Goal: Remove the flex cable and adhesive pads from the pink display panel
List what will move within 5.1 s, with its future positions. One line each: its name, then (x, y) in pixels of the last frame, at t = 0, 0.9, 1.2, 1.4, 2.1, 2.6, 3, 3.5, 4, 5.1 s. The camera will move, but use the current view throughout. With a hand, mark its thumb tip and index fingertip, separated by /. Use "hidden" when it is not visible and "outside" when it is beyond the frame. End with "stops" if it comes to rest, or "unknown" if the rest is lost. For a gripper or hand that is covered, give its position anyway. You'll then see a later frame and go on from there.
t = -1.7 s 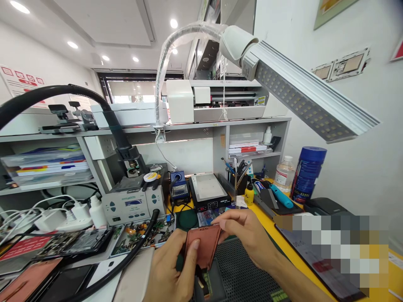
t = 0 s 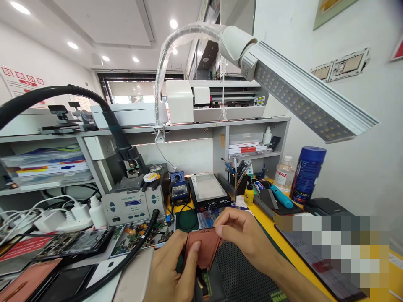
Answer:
pink display panel: (203, 255) (200, 260) (200, 261) (201, 262) (208, 272) (212, 275) (212, 277) (211, 275) (211, 276) (213, 278)
left hand: (194, 244)/(194, 256) (198, 235)/(199, 239) (198, 237)/(198, 250) (199, 238)/(197, 253) (208, 247)/(202, 267) (210, 251)/(205, 272) (213, 254)/(209, 273) (211, 253)/(204, 272) stops
right hand: (215, 228)/(219, 235) (215, 224)/(213, 230) (215, 227)/(216, 232) (215, 227)/(218, 233) (207, 232)/(215, 241) (212, 236)/(214, 246) (211, 238)/(217, 250) (204, 232)/(206, 238) (208, 231)/(210, 243) (209, 238)/(206, 243)

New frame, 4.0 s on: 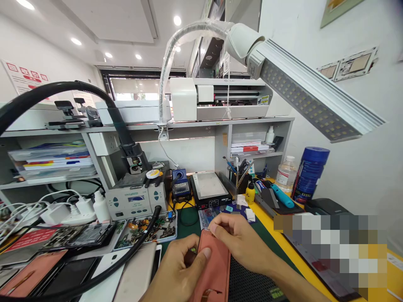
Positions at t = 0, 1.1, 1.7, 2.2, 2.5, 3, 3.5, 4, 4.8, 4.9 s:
right hand: (210, 227)/(212, 239) (211, 233)/(208, 239) (207, 231)/(207, 237) (210, 230)/(211, 237) (211, 228)/(213, 240) (216, 234)/(213, 240) (216, 236)/(213, 241) (211, 234)/(211, 240) (211, 225)/(213, 237) (210, 222)/(211, 234)

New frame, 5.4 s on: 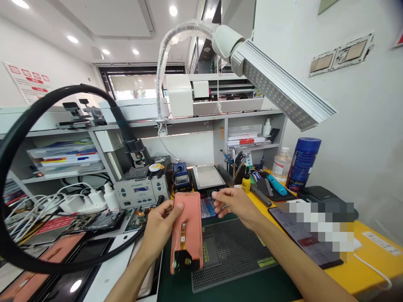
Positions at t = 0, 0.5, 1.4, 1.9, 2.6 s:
pink display panel: (187, 230) (183, 221) (199, 204) (182, 199) (206, 242)
left hand: (185, 203)/(183, 213) (177, 199)/(174, 208) (198, 221)/(203, 211) (187, 213)/(187, 203) (211, 250)/(208, 248)
right hand: (211, 193)/(212, 201) (210, 197)/(212, 206) (204, 206)/(204, 209) (227, 179)/(225, 181) (238, 176)/(237, 176)

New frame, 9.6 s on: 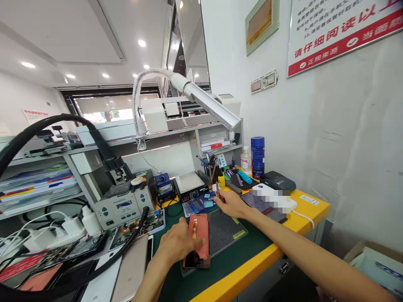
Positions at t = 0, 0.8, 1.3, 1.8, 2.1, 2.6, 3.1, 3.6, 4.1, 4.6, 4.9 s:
pink display panel: (197, 241) (166, 195) (165, 199) (162, 199) (161, 199) (165, 202) (166, 202) stops
long metal tweezers: (218, 191) (226, 188) (200, 209) (197, 223) (200, 224) stops
left hand: (202, 238)/(191, 229) (160, 194)/(171, 186) (153, 194)/(172, 189) (151, 194)/(169, 188) (150, 195)/(168, 188) (155, 196)/(173, 189) (156, 197)/(173, 189) (159, 198)/(176, 190) (163, 199)/(177, 193) (163, 200)/(177, 193) (159, 198)/(175, 191)
right hand: (213, 201)/(214, 198) (213, 193)/(215, 195) (189, 203)/(183, 200) (191, 220)/(182, 213) (191, 223)/(185, 215) (193, 226)/(188, 219) stops

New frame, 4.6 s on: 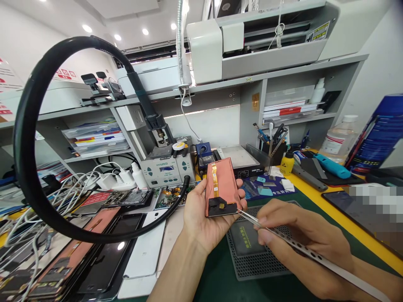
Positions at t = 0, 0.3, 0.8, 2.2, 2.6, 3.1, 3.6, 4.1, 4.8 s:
pink display panel: (222, 187) (220, 184) (218, 180) (223, 181) (224, 181) (227, 181) (229, 181) stops
long metal tweezers: (302, 250) (303, 249) (304, 245) (301, 221) (303, 221) (303, 221) (303, 220) (300, 219) (298, 218)
left hand: (213, 178)/(235, 173) (208, 175)/(231, 169) (204, 170)/(232, 167) (202, 171)/(240, 172) (203, 171)/(242, 172) (205, 171)/(244, 173) (207, 172)/(246, 174) (208, 173)/(248, 176) (210, 173)/(249, 177)
right hand: (266, 235)/(266, 229) (267, 237)/(269, 231) (266, 235)/(270, 231) (260, 221)/(259, 223) (258, 218)/(259, 222) (260, 220)/(264, 227) (262, 219)/(266, 228) (260, 218)/(264, 226) (259, 216)/(266, 226)

